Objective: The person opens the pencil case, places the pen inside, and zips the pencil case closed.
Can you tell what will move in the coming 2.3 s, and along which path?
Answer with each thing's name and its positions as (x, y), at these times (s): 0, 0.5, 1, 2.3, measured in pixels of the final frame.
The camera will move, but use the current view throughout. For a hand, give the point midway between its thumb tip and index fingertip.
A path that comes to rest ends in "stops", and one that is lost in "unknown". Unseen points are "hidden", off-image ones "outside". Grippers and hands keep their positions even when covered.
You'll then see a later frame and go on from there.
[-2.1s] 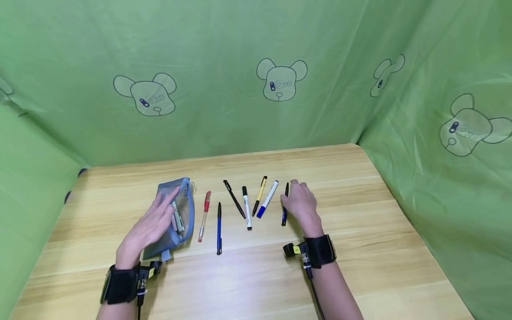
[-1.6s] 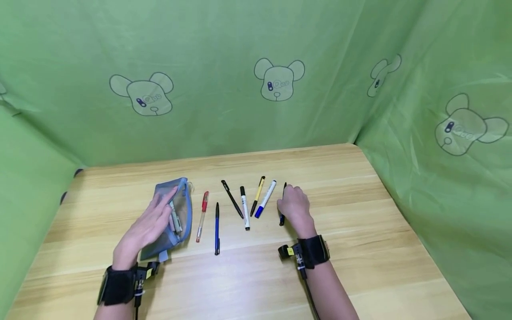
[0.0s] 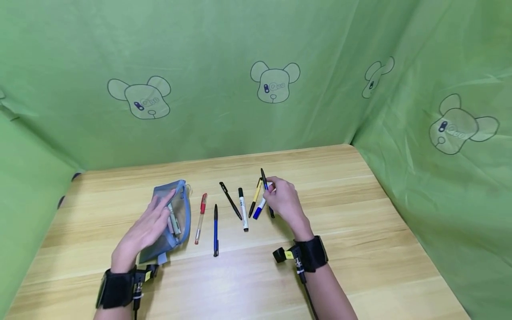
blue ballpoint pen with black tip: (267, 191) (254, 194) (237, 198) (205, 208)
right hand: (268, 185) (254, 188) (237, 193) (206, 204)

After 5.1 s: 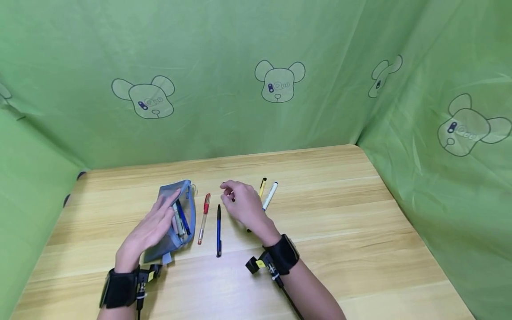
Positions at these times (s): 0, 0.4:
right hand: (224, 191) (243, 189)

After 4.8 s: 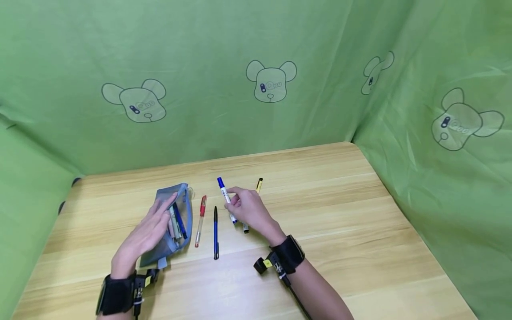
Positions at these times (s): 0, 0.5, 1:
white marker with blue cap: (227, 199) (213, 206) (200, 211)
right hand: (228, 198) (214, 205) (204, 213)

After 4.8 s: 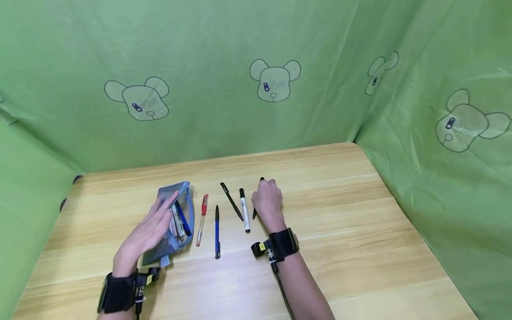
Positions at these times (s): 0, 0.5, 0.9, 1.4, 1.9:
yellow and black pen: (257, 198) (260, 198) (260, 194) (254, 191) (240, 193)
right hand: (261, 196) (263, 195) (262, 184) (255, 179) (242, 188)

